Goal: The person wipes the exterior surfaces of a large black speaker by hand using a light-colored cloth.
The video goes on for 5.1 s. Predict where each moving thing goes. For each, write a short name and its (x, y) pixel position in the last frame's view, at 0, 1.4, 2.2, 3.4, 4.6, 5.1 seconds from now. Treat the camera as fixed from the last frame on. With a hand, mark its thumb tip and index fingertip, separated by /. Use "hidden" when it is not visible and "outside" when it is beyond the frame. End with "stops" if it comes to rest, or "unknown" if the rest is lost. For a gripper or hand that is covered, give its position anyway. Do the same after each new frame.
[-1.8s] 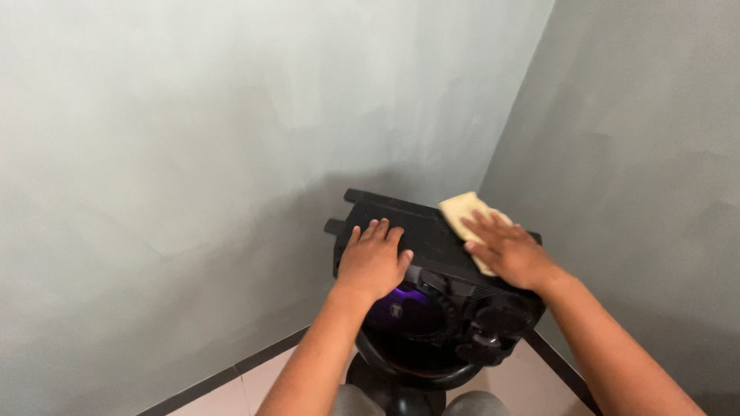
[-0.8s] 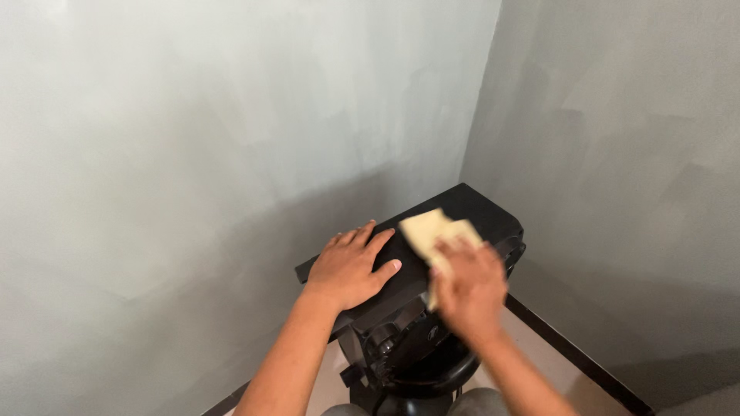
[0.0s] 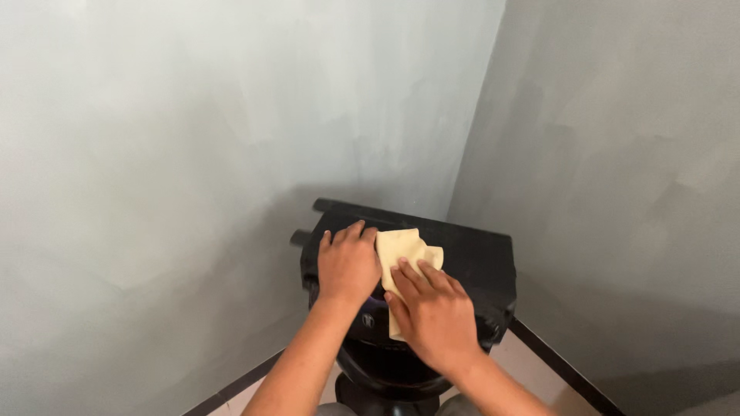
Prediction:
large black speaker: (407, 277) (402, 276) (411, 270) (403, 271) (407, 254) (413, 268)
pale yellow cloth: (406, 263) (456, 205) (385, 256) (434, 223) (419, 286) (353, 272)
left hand: (371, 244)/(371, 230) (399, 256)/(375, 224) (362, 215)/(355, 195) (373, 218)/(357, 194) (443, 307)/(400, 249) (346, 256)/(316, 226)
right hand: (390, 297)/(398, 273) (443, 212)/(448, 196) (375, 291)/(377, 253) (416, 227)/(433, 194) (403, 214)/(409, 195) (405, 214)/(421, 196)

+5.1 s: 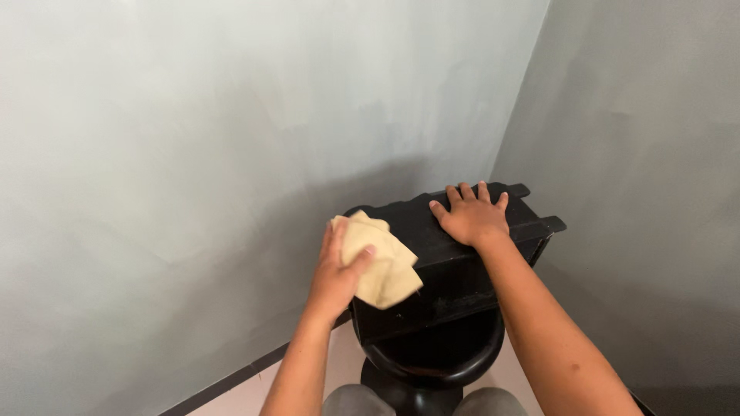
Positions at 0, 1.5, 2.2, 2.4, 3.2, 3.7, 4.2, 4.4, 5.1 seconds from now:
large black speaker: (439, 260) (474, 322) (458, 304) (451, 299) (437, 293) (431, 290) (435, 288) (439, 288) (443, 289)
pale yellow cloth: (378, 260) (357, 355) (357, 323) (352, 305) (339, 291) (327, 286) (332, 308) (334, 315) (333, 316)
left hand: (372, 244)/(344, 213) (338, 321)/(353, 309) (358, 313)/(353, 314) (354, 301)/(347, 301) (331, 292)/(344, 293) (318, 287)/(328, 290) (323, 282)/(331, 283) (336, 286)/(334, 283) (331, 313)/(328, 280)
right hand: (434, 204)/(451, 186) (600, 312)/(571, 309) (566, 335)/(539, 316) (554, 327)/(532, 324) (543, 264)/(561, 278) (542, 274)/(540, 279) (542, 314)/(538, 300) (534, 321)/(533, 308) (423, 242)/(422, 231)

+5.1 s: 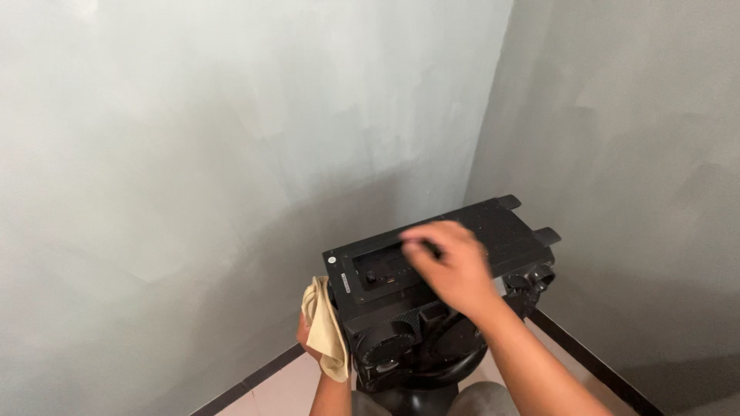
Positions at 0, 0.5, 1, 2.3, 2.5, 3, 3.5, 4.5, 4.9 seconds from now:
pale yellow cloth: (326, 328) (324, 330) (324, 331) (391, 303) (372, 289) (425, 244) (474, 236) (484, 230) (483, 236)
left hand: (324, 325)/(318, 292) (321, 301)/(319, 287) (327, 301)/(320, 287) (371, 246)/(348, 227) (323, 223)/(321, 205) (355, 229)/(357, 230) (374, 262)/(374, 250) (369, 270)/(372, 256) (368, 260)/(371, 252)
right hand: (412, 246)/(410, 235) (368, 286)/(364, 272) (371, 285)/(362, 272) (363, 280)/(354, 225) (345, 323)/(339, 231) (420, 237)/(418, 201) (461, 231)/(468, 205) (477, 226)/(485, 198) (478, 230)/(483, 205)

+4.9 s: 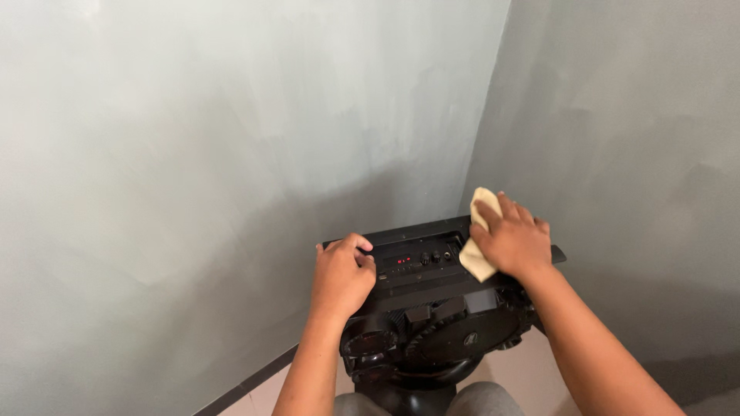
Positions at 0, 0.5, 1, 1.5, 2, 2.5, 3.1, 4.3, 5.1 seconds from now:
pale yellow cloth: (481, 233) (475, 230) (486, 232) (488, 235) (500, 230) (505, 237) (517, 239) (538, 328) (536, 328)
left hand: (367, 258)/(369, 250) (373, 256)/(369, 251) (376, 251)/(375, 255) (372, 244)/(368, 255) (359, 247)/(318, 238) (339, 258)/(343, 261) (322, 277)/(346, 292) (345, 323)/(344, 328) (322, 303)/(338, 308)
right hand: (476, 228)/(481, 203) (469, 222)/(473, 200) (481, 226)/(484, 202) (483, 229)/(484, 204) (491, 221)/(535, 195) (499, 226)/(534, 213) (513, 228)/(540, 215) (541, 303)/(526, 302) (540, 313)/(531, 305)

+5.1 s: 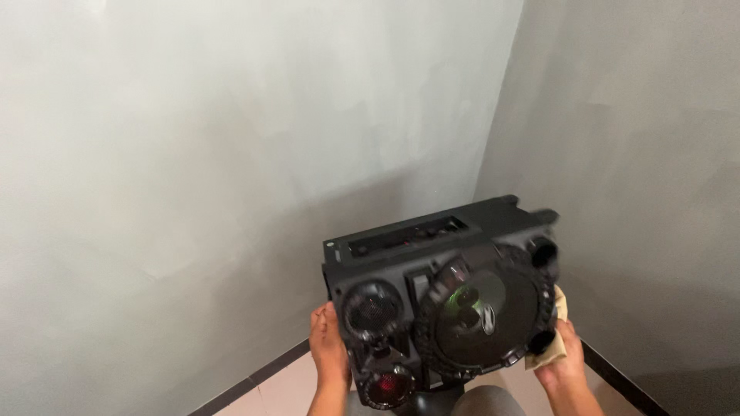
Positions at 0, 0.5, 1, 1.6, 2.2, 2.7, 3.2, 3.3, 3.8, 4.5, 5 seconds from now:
large black speaker: (437, 300) (432, 289) (434, 281) (435, 284) (433, 287) (428, 280) (427, 270) stops
pale yellow cloth: (552, 333) (554, 315) (557, 309) (555, 306) (550, 298) (548, 284) (453, 312) (451, 321) (448, 323) (507, 306) (506, 317)
left hand: (328, 303)/(345, 308) (327, 283)/(344, 301) (331, 281)/(345, 296) (334, 283)/(345, 296) (334, 283)/(344, 292) (344, 301)/(335, 310) (428, 281)/(407, 251) (423, 280)/(406, 250) (425, 279)/(403, 248) (425, 280)/(407, 247) (428, 277)/(410, 244)
right hand: (555, 317)/(546, 309) (560, 303)/(559, 298) (562, 302)/(565, 296) (560, 295)/(565, 290) (555, 288)/(559, 284) (544, 278)/(584, 265) (446, 320)/(451, 294) (445, 328)/(449, 301) (451, 342)/(449, 317) (512, 302)/(524, 277) (517, 307)/(537, 296)

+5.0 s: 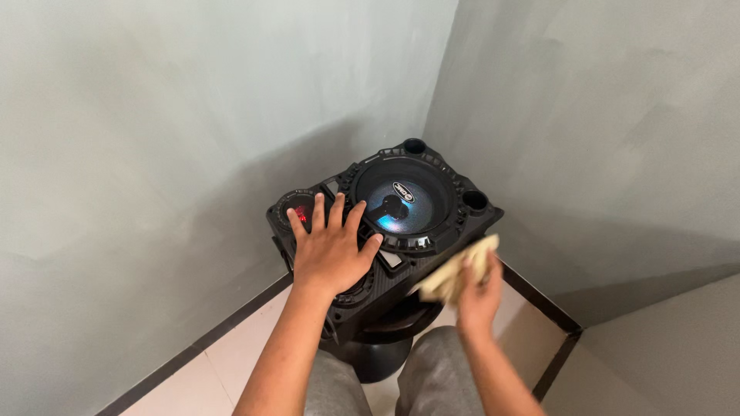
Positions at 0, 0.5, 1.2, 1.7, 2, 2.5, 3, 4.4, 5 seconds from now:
pale yellow cloth: (458, 272) (411, 301) (467, 265) (412, 292) (481, 243) (429, 283) (372, 319) (386, 324) (391, 334)
right hand: (468, 262)/(487, 249) (395, 308)/(431, 281) (463, 255)/(484, 241) (394, 299)/(432, 275) (488, 231)/(497, 223) (410, 286)/(436, 271) (354, 329)/(393, 299) (367, 347)/(393, 342) (390, 345)/(395, 326)

